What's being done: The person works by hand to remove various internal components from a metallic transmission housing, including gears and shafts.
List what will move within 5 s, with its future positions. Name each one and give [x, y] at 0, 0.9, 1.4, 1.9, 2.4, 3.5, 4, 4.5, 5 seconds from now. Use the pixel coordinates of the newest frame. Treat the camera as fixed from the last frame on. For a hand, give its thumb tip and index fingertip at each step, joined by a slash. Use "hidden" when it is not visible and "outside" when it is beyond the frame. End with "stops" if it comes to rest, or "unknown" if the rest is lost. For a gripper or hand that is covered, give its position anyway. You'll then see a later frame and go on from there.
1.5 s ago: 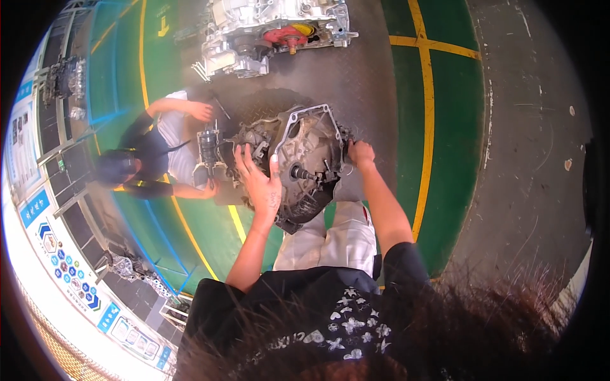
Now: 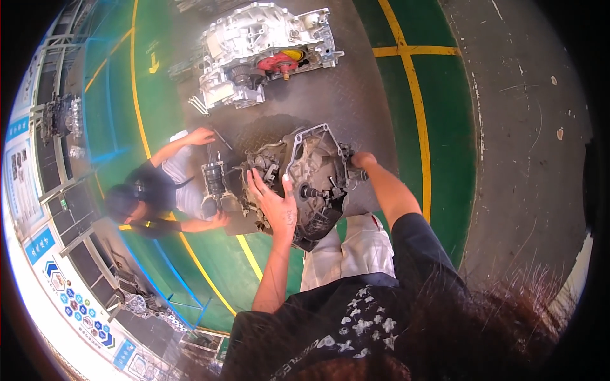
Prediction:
right hand: [353, 152]/[355, 154] [359, 167]/[360, 165] [361, 159]/[364, 164] [363, 148]/[366, 150] [366, 154]/[371, 159] [356, 162]/[362, 165] [357, 150]/[359, 149] [361, 138]/[368, 143] [349, 176]/[353, 182]

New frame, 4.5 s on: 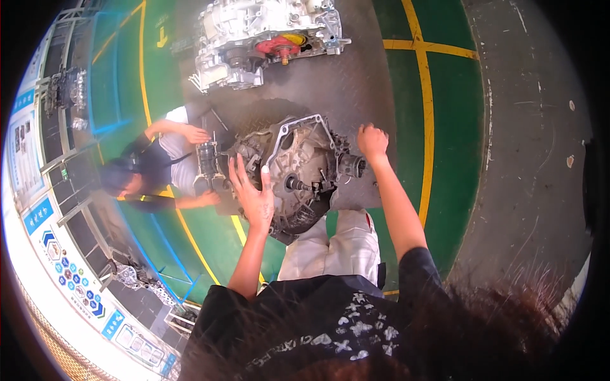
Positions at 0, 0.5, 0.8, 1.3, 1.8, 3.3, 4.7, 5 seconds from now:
dirty metal transmission housing: [286, 175] [288, 173] [287, 173] [286, 178] [292, 175] [285, 184] [268, 226] [266, 227]
left hand: [266, 169]/[238, 155] [268, 168]/[240, 154] [267, 169]/[238, 156] [269, 169]/[239, 156] [268, 164]/[249, 145] [272, 152]/[240, 128] [276, 213]/[253, 216] [276, 214]/[254, 217]
right hand: [358, 132]/[365, 138] [339, 172]/[344, 178] [355, 152]/[358, 156] [363, 154]/[375, 152] [352, 175]/[349, 164] [352, 171]/[352, 168] [338, 159]/[341, 151] [340, 160]/[336, 154]

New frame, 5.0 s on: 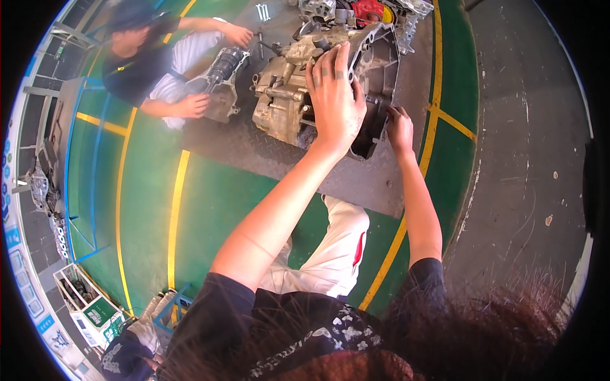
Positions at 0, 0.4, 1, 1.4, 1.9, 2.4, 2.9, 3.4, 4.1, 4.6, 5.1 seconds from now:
dirty metal transmission housing: [324, 93] [319, 94] [318, 93] [319, 93] [316, 91] [315, 91] [314, 92] stops
right hand: [395, 111]/[392, 105] [396, 109]/[396, 107] [392, 112]/[391, 110] [388, 112]/[389, 111] [385, 111]/[386, 112] [385, 122]/[389, 121] [387, 137]/[386, 133] [394, 124]/[395, 123] [394, 127]/[392, 121] [388, 134]/[390, 135] [393, 137]/[392, 137]

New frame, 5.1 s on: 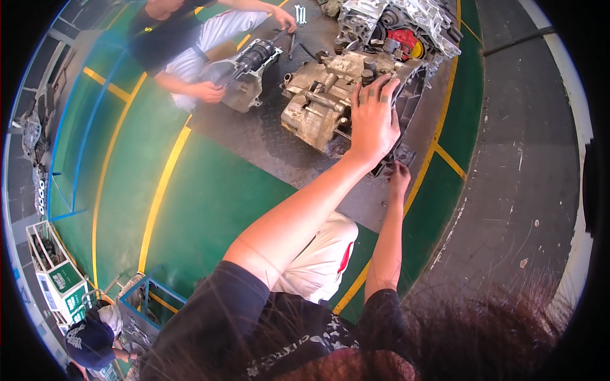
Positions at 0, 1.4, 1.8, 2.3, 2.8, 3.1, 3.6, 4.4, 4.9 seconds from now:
right hand: [398, 161]/[397, 162] [391, 159]/[395, 156] stops

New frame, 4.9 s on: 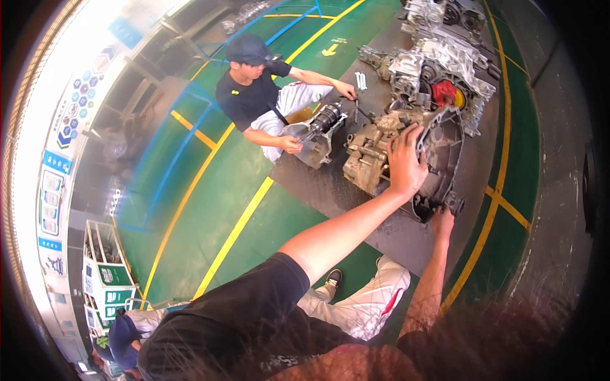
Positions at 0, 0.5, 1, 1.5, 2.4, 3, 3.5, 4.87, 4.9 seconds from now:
left hand: [421, 149]/[419, 127] [421, 150]/[420, 127] [421, 149]/[419, 127] [421, 150]/[419, 127] [415, 144]/[403, 125] [285, 156]/[289, 148] [287, 167]/[293, 158] [335, 221]/[334, 220] [333, 203]/[333, 202]

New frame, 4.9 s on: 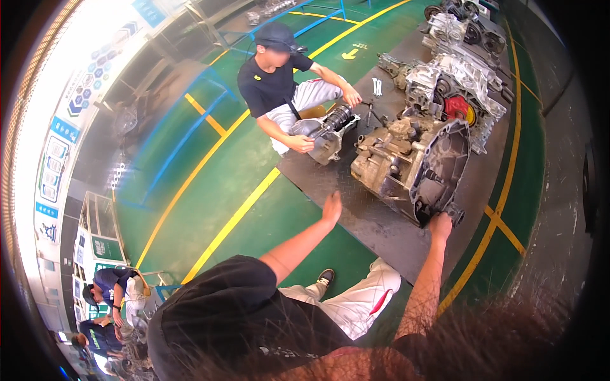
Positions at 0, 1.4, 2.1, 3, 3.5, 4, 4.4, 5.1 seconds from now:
left hand: [336, 200]/[336, 200] [356, 157]/[348, 163] [357, 158]/[349, 164] [356, 157]/[349, 163] [357, 156]/[349, 163] [357, 156]/[349, 163] [357, 156]/[350, 164] [351, 156]/[347, 164]
right hand: [439, 212]/[439, 219] [444, 215]/[447, 215] [444, 215]/[447, 216] [445, 214]/[446, 215] [446, 213]/[448, 214] [445, 213]/[447, 213] [445, 213]/[447, 214] [452, 216]/[453, 215]

